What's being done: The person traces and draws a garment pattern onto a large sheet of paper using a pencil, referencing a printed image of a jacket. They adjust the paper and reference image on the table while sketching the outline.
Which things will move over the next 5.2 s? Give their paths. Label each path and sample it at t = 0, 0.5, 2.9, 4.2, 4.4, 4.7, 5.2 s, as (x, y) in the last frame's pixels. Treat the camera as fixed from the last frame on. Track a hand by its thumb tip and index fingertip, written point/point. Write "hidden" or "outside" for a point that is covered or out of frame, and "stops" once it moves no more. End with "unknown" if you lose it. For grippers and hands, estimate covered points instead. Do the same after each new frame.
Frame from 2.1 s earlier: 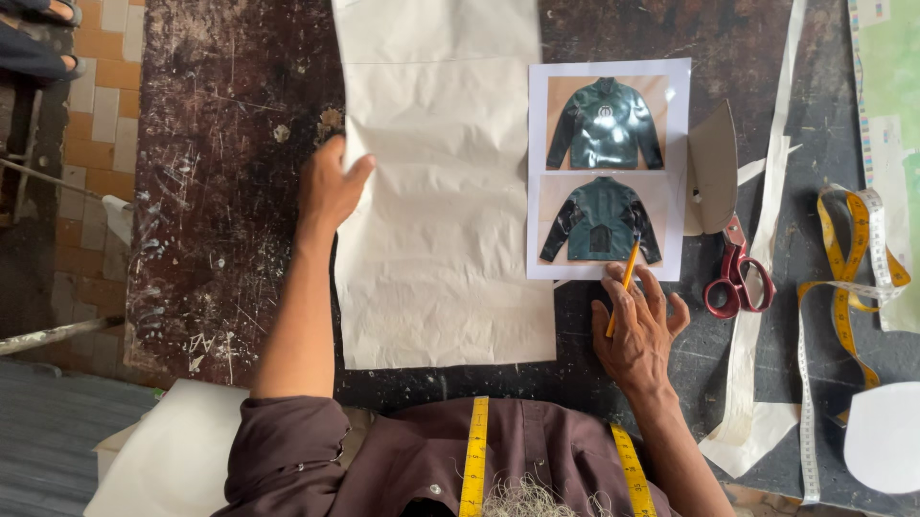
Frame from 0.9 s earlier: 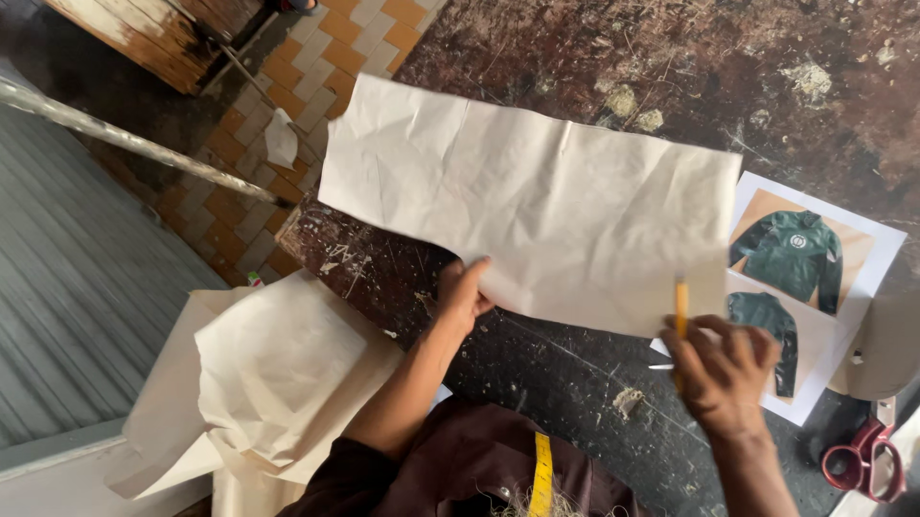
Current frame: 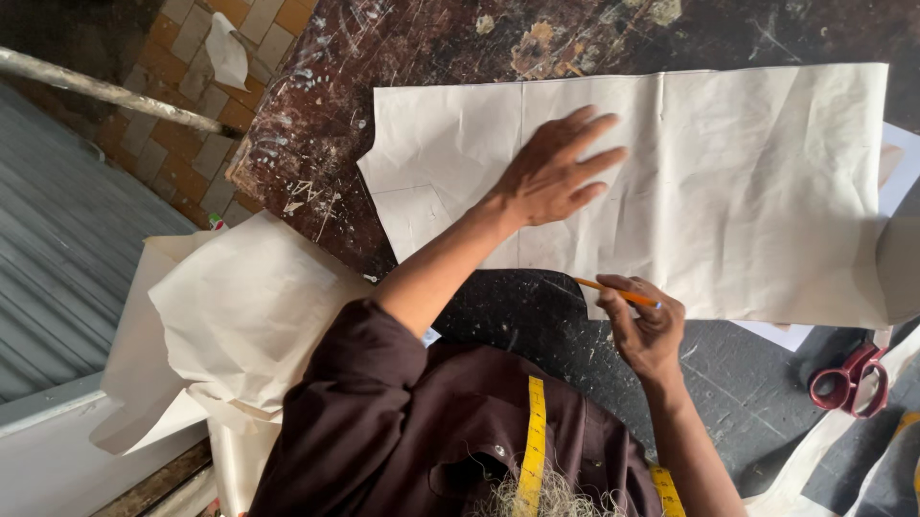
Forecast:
large cream pattern paper: (632, 190) (609, 197) stops
printed jacket photo sheet: (894, 172) (894, 172) hidden (615, 196) stops
yellow pencil: (617, 292) (583, 294) hidden (687, 307) stops
left hand: (609, 185)/(625, 149) (621, 206)/(655, 158) (641, 271)/(660, 214) (527, 228)/(529, 189) stops
right hand: (604, 291)/(600, 279) (573, 296)/(572, 283) (852, 432)/(888, 445) (648, 293)/(668, 300) stops

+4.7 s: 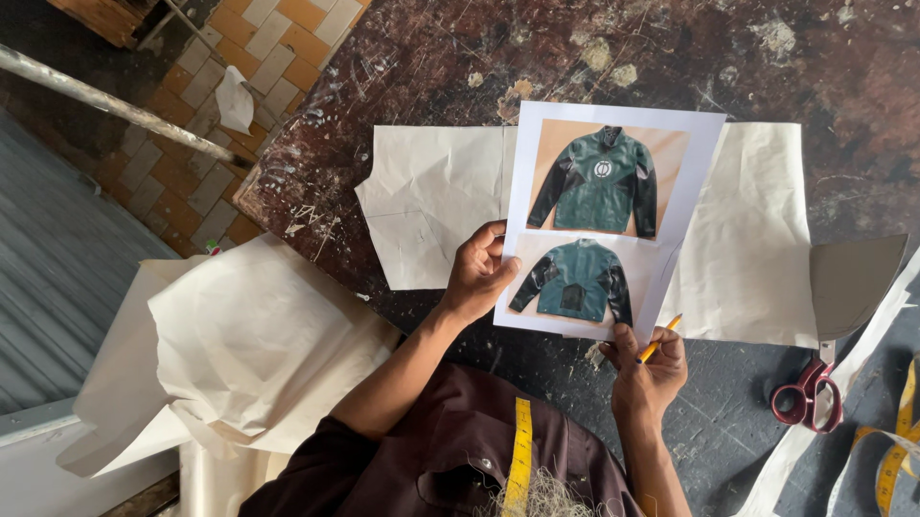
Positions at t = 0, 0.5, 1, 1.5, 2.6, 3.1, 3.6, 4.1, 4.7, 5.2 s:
printed jacket photo sheet: (598, 230) (597, 230) (467, 137) (453, 164) (394, 145) (449, 170) stops
yellow pencil: (660, 339) (658, 339) (652, 314) (540, 313) (551, 306) (542, 313) (544, 309) (560, 301) (554, 307) (553, 311)
left hand: (518, 262)/(522, 227) (517, 262)/(520, 227) (433, 202)/(423, 176) (409, 208)/(392, 172) (392, 207)/(356, 170) (407, 212)/(376, 169) (410, 209)/(375, 166) (411, 210)/(376, 167) (406, 215)/(371, 173) (406, 219)/(371, 178)
right hand: (626, 328)/(643, 335) (623, 328)/(641, 333) (658, 328)/(630, 297) (529, 317)/(527, 303) (538, 307)/(540, 297) (531, 310)/(534, 300) (536, 308)/(536, 298) (547, 302)/(548, 292) (542, 309)/(542, 300) (544, 313)/(542, 306)

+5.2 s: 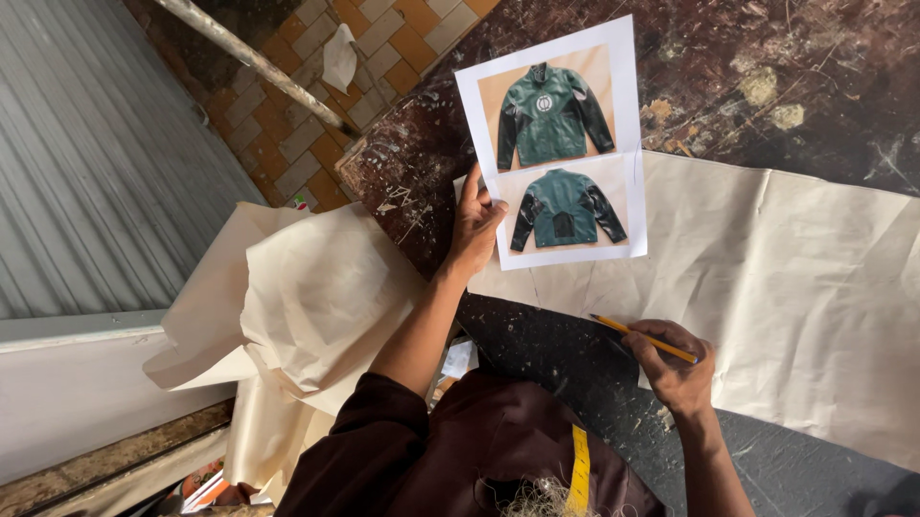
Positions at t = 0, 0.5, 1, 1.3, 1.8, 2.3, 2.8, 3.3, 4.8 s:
yellow pencil: (644, 337) (645, 337) (647, 345) (617, 354) (625, 348) (624, 343) (658, 326) (674, 316) (759, 322)
right hand: (635, 337)/(632, 328) (634, 337)/(636, 326) (633, 345)/(636, 336) (609, 354)/(616, 342) (615, 349)/(618, 336) (620, 342)/(622, 330) (645, 327)/(647, 318) (671, 310)/(673, 303) (752, 317)/(752, 314)

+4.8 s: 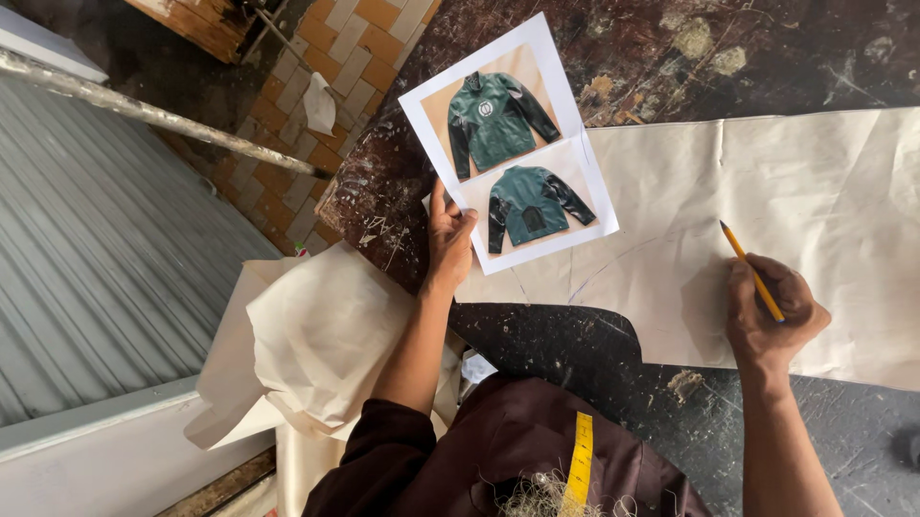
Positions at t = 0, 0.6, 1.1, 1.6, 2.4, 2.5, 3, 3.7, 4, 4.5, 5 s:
printed jacket photo sheet: (516, 158) (515, 157) (487, 150) (493, 148) (494, 147) (492, 147) (495, 146) (498, 145) stops
yellow pencil: (752, 271) (749, 272) (742, 254) (729, 253) (754, 243) (769, 238) (819, 234) (897, 225) outside outside (857, 223)
right hand: (742, 269)/(744, 265) (737, 264)/(742, 259) (735, 250)/(741, 240) (721, 250)/(728, 242) (750, 238)/(755, 231) (764, 233)/(770, 226) (807, 228)/(815, 222) (885, 218)/(888, 214) outside outside (845, 216)/(853, 207)

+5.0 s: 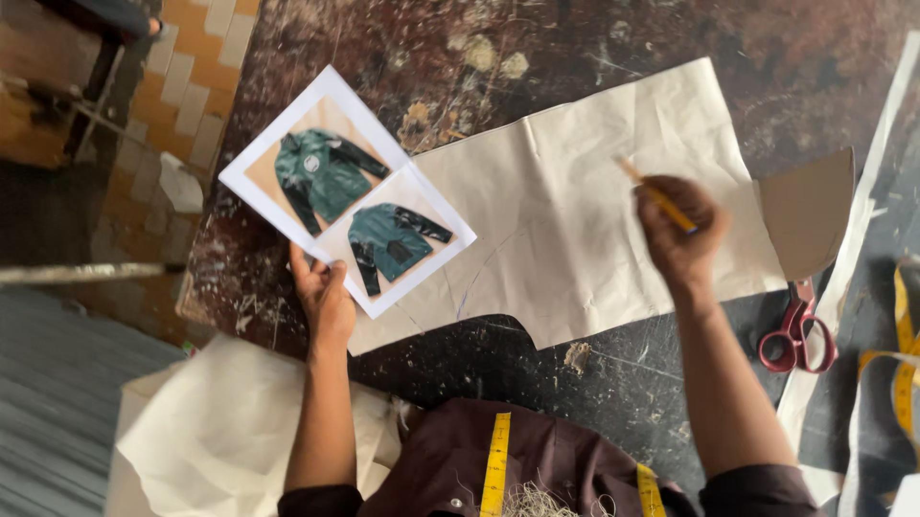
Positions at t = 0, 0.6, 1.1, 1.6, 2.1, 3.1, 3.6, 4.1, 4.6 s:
printed jacket photo sheet: (355, 198) (374, 213) (363, 213) (365, 216) (369, 208) stops
yellow pencil: (657, 195) (558, 170) (558, 156) (549, 151) (607, 194) (697, 242) (745, 267) (591, 266) (581, 263)
left hand: (342, 267)/(300, 232) (357, 275)/(315, 246) (347, 275)/(304, 244) (347, 273)/(306, 243) (351, 269)/(310, 237) stops
right hand: (647, 192)/(651, 182) (544, 172)/(552, 162) (549, 159)/(554, 149) (542, 153)/(544, 142) (598, 198)/(601, 187) (773, 173)/(779, 179) (736, 252)/(727, 210) (578, 267)/(576, 251) (567, 263)/(572, 249)

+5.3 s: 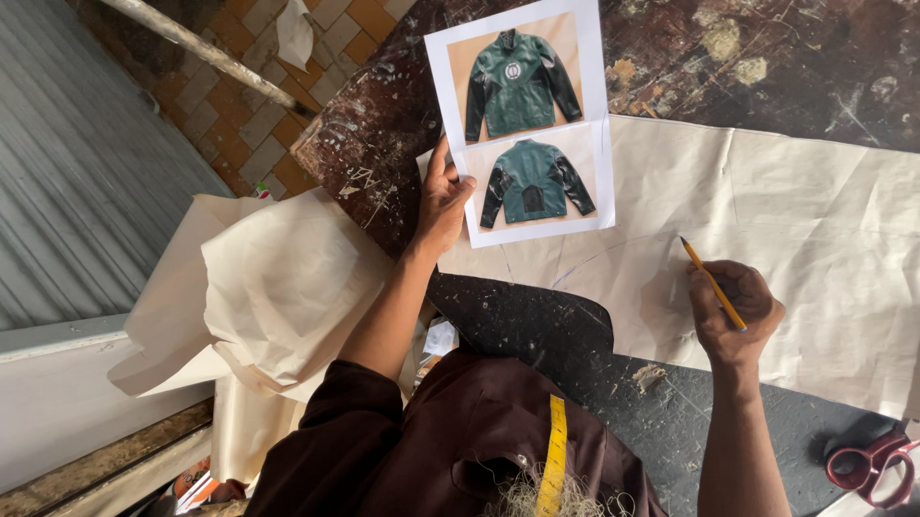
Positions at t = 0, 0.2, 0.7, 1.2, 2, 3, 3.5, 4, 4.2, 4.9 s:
printed jacket photo sheet: (526, 131) (528, 130) (526, 129) (519, 124) (518, 122) (521, 124) (528, 134) (521, 134) (523, 135) (426, 109)
yellow pencil: (713, 283) (713, 285) (710, 282) (717, 274) (711, 268) (748, 381) (682, 242) (709, 220) (768, 229) outside
left hand: (476, 182)/(451, 133) (477, 182)/(451, 133) (477, 181)/(452, 132) (473, 175)/(448, 124) (473, 173)/(448, 121) (472, 175)/(449, 123) (477, 185)/(453, 133) (471, 185)/(448, 135) (471, 185)/(448, 134) (401, 178)/(358, 137)
right hand: (703, 274)/(708, 266) (703, 275)/(707, 265) (698, 274)/(703, 265) (708, 267)/(709, 259) (698, 263)/(704, 254) (739, 366)/(741, 360) (671, 238)/(677, 224) (684, 223)/(694, 206) (831, 221)/(873, 218) (914, 257)/outside

